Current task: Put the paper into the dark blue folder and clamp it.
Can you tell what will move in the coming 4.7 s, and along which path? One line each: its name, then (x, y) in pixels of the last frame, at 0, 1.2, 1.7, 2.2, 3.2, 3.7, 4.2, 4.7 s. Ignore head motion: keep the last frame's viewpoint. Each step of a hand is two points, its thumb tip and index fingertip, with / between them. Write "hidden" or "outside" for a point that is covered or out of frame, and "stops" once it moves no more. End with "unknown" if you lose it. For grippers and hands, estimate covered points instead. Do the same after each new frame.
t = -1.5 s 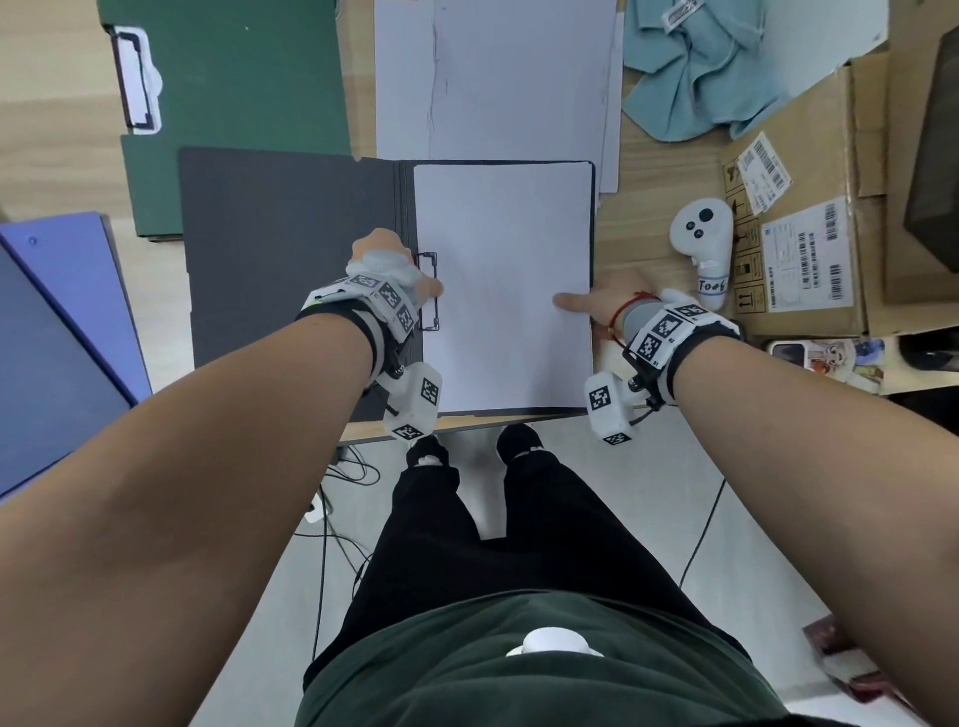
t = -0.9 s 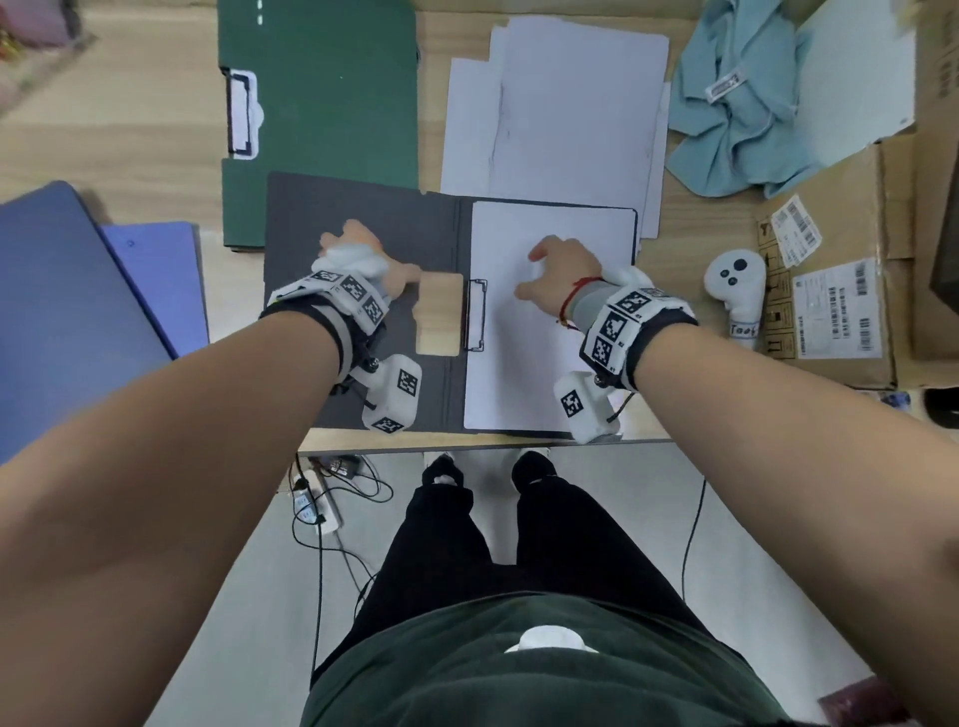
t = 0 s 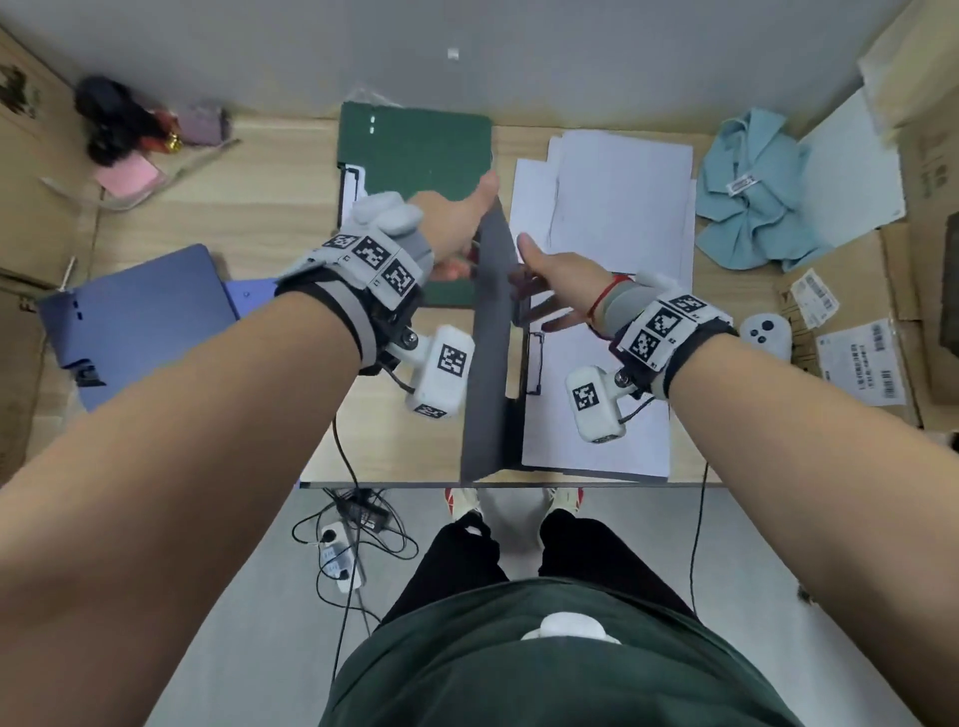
dark blue folder with grey lining: (499, 352) (593, 348) (464, 240) (413, 199) (412, 197) (416, 180) stops
dark blue folder with slotted spine: (142, 322) (142, 322) (142, 322) (142, 322) (142, 322) (142, 322) (206, 359) (237, 325)
left hand: (497, 171)/(473, 241) (571, 325)/(528, 344) (416, 196)/(386, 223) (348, 226)/(312, 232) (341, 245)/(327, 216) (202, 279)/(199, 270) (171, 364)/(154, 354) (150, 305)/(116, 315)
right hand: (518, 234)/(509, 284) (641, 351)/(652, 354) (532, 271)/(536, 272) (473, 217)/(465, 217) (450, 212)/(487, 197) (271, 268)/(265, 269) (226, 365)/(231, 357) (246, 307)/(238, 298)

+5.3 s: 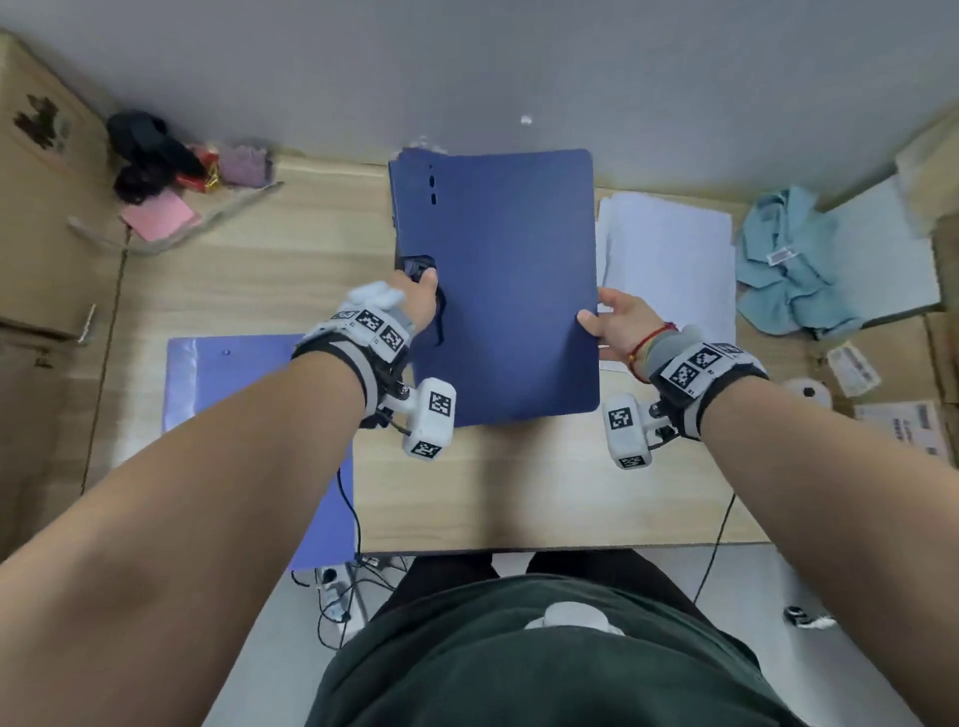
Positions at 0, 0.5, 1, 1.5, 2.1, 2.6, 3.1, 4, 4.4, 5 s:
dark blue folder with slotted spine: (502, 285) (593, 351) (615, 364) (593, 371) (536, 376) (523, 376) (517, 371) (518, 408) stops
white paper sheets: (671, 270) (671, 270) (671, 270) (671, 270) (671, 270) (671, 270) (671, 270) (671, 270) (650, 243) (687, 218)
left hand: (429, 264)/(405, 300) (572, 345)/(538, 350) (605, 366)/(562, 367) (666, 212)/(600, 203) (488, 286)/(476, 245) (565, 386)/(552, 377) (568, 382)/(571, 374) (629, 289)/(601, 267) (643, 268)/(596, 267) (648, 198)/(648, 191)
right hand: (580, 316)/(570, 297) (666, 381)/(665, 361) (707, 358)/(712, 379) (666, 245)/(645, 293) (613, 355)/(616, 366) (600, 373)/(594, 361) (596, 377)/(587, 369) (718, 292)/(725, 285) (706, 281)/(718, 277) (734, 241)/(751, 238)

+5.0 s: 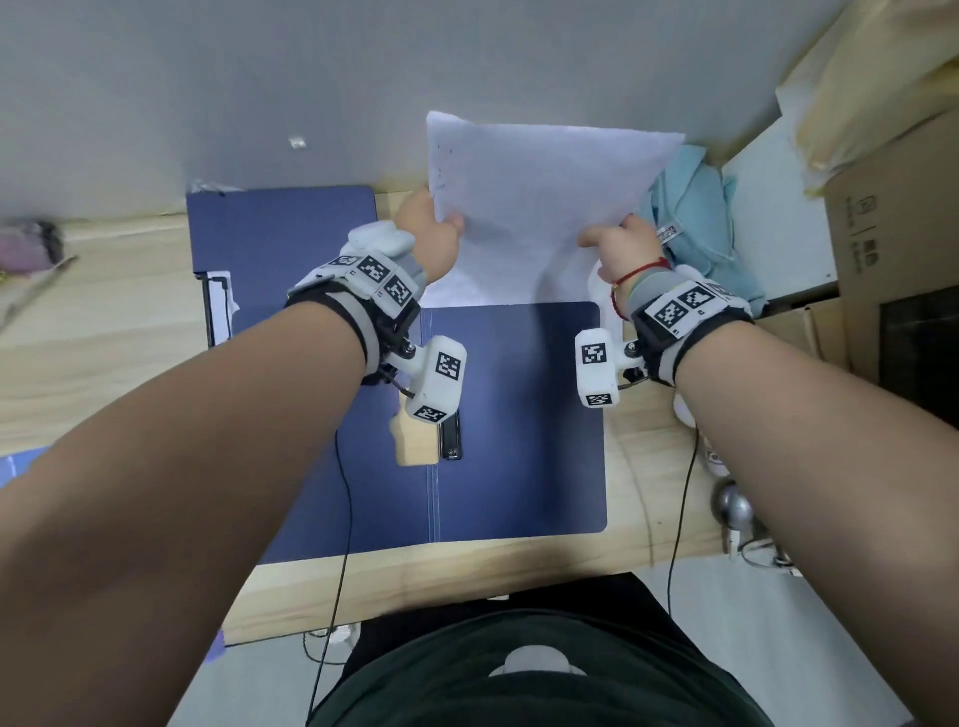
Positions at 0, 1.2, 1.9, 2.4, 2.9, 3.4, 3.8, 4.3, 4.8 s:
dark blue folder with slotted spine: (435, 420) (435, 420) (435, 420) (403, 378) stops
white paper sheets: (532, 213) (501, 272) (528, 401) (536, 410) (540, 408) (526, 404) stops
left hand: (452, 215)/(459, 201) (419, 262)/(403, 240) (465, 387)/(448, 383) (467, 428)/(439, 420) (459, 426)/(443, 426) (459, 431)/(448, 419) (468, 435)/(449, 418) (463, 424)/(435, 419) (467, 428)/(434, 421)
right hand: (580, 241)/(596, 236) (564, 274)/(573, 245) (560, 398)/(586, 386) (571, 409)/(600, 404) (577, 410)/(606, 404) (560, 408)/(591, 398) (557, 407)/(592, 394) (560, 407)/(596, 394) (559, 410)/(581, 414)

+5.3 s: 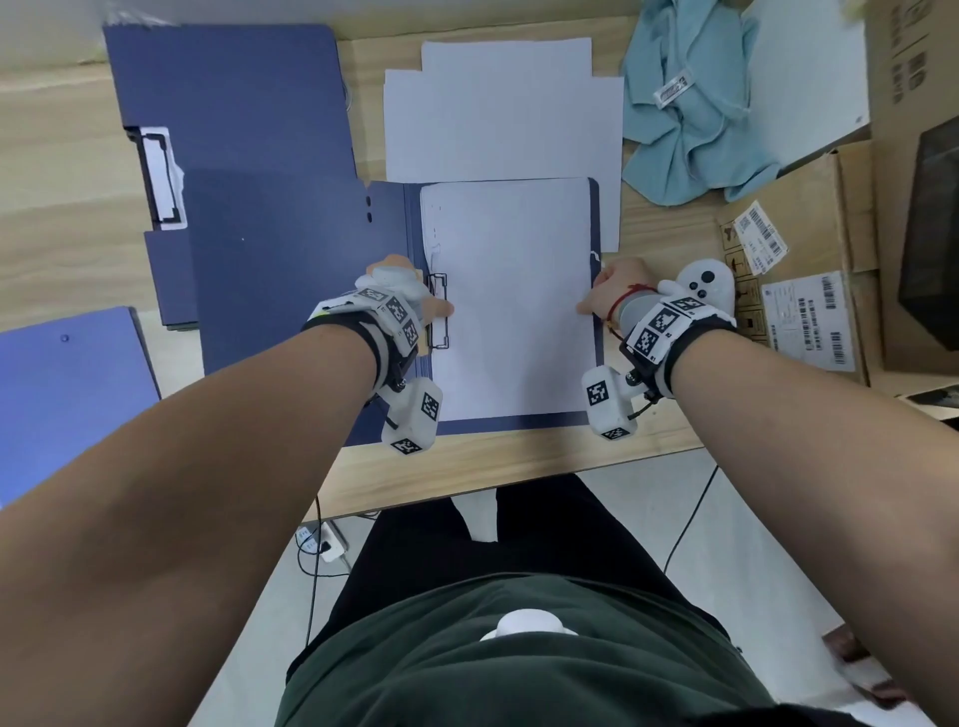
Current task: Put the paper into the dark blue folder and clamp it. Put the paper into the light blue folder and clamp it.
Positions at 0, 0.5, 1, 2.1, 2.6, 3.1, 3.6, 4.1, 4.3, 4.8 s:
dark blue folder with slotted spine: (390, 297) (394, 313) (373, 319) (517, 308) (470, 242) (298, 189) (263, 171) (262, 172) (252, 169) (250, 152)
left hand: (453, 306)/(417, 299) (301, 284)/(200, 247) (240, 151)/(225, 237) (478, 257)/(425, 279) (376, 158)/(357, 185) (210, 212)/(175, 245) (199, 235)/(152, 235) (196, 234)/(158, 231) (176, 230)/(121, 229) (143, 312)/(154, 336)
right hand: (581, 305)/(586, 294) (423, 279)/(438, 261) (383, 252)/(414, 223) (566, 263)/(581, 258) (536, 226)/(546, 236) (381, 165)/(371, 167) (315, 168)/(353, 167) (313, 187)/(361, 151) (321, 193)/(354, 156) (266, 320)/(259, 324)

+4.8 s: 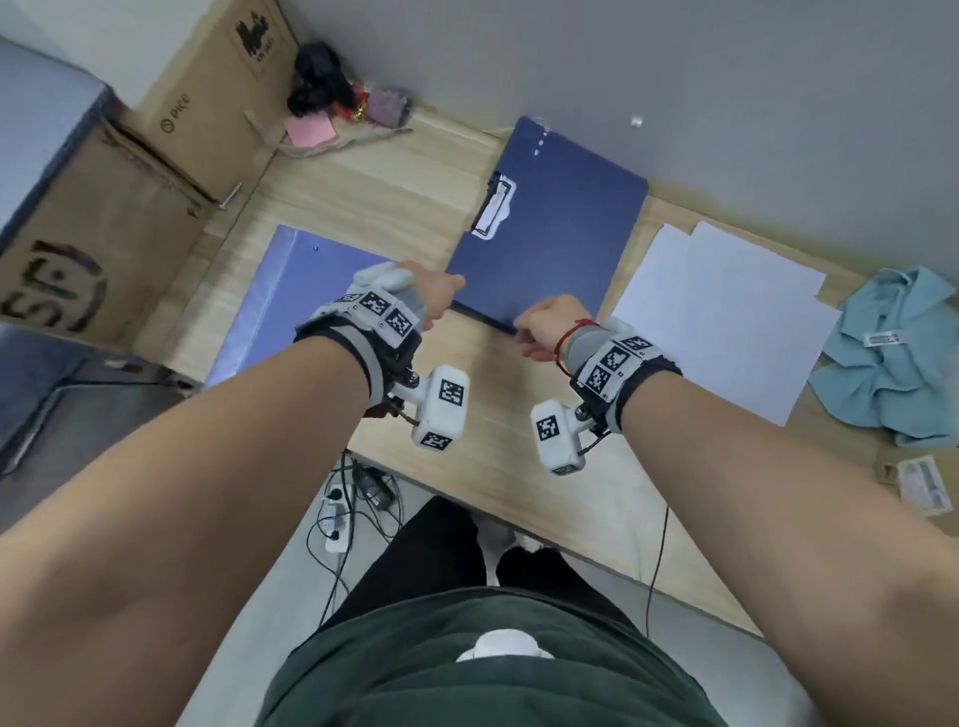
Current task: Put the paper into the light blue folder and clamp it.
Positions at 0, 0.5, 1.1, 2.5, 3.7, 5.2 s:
light blue folder: (300, 307) (300, 307) (318, 338) (569, 394) (641, 463) (564, 426)
left hand: (459, 281)/(446, 298) (336, 317)/(297, 323) (302, 313)/(249, 340) (523, 347)/(502, 333) (712, 290)/(665, 318) (525, 434)/(535, 413)
right hand: (521, 328)/(517, 328) (421, 339)/(424, 343) (365, 337)/(376, 344) (635, 385)/(661, 384) (729, 304)/(672, 352) (557, 467)/(604, 447)

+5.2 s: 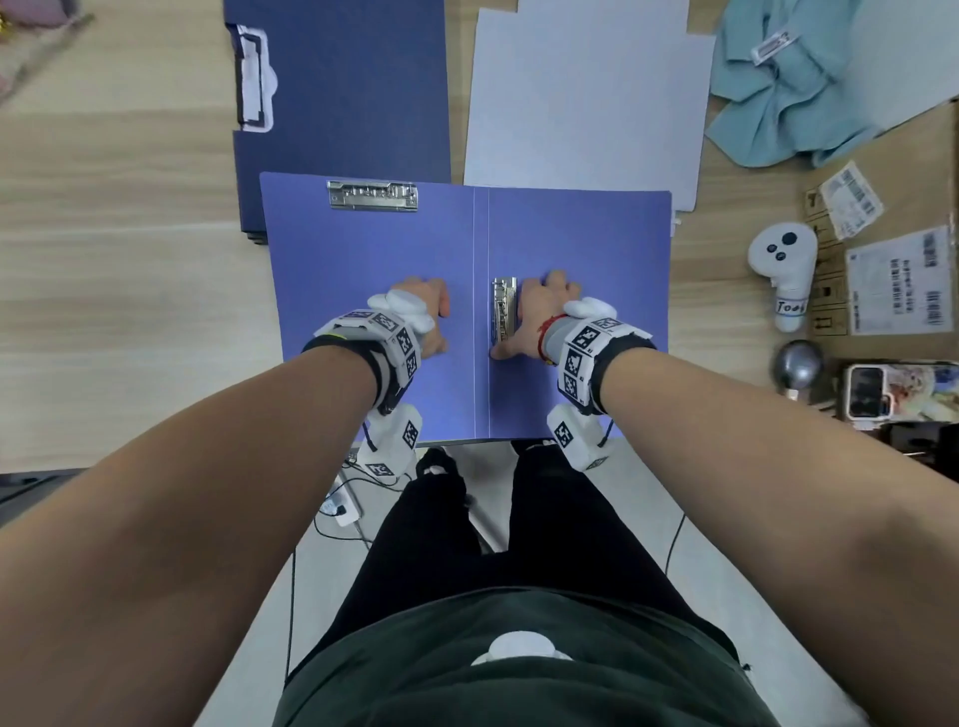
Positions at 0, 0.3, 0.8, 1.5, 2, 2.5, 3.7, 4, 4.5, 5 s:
white paper sheets: (587, 108) (587, 108) (587, 108) (601, 87) (619, 71) outside (629, 112) (654, 108) (653, 132) (620, 199)
left hand: (439, 342)/(440, 314) (443, 340)/(441, 314) (466, 310)/(445, 292) (534, 148)/(470, 141) (518, 123)/(520, 114) (482, 18)/(477, 31) (518, 108)/(520, 66) (543, 85)/(547, 50) (539, 134)/(536, 138) (547, 174)/(520, 169)
right hand: (486, 360)/(529, 314) (498, 334)/(530, 331) (509, 235)/(513, 254) (611, 158)/(610, 153) (616, 160)/(609, 138) (649, 96)/(688, 46) (658, 144)/(677, 113) (668, 147)/(686, 115) (670, 168)/(686, 144) (659, 201)/(673, 210)

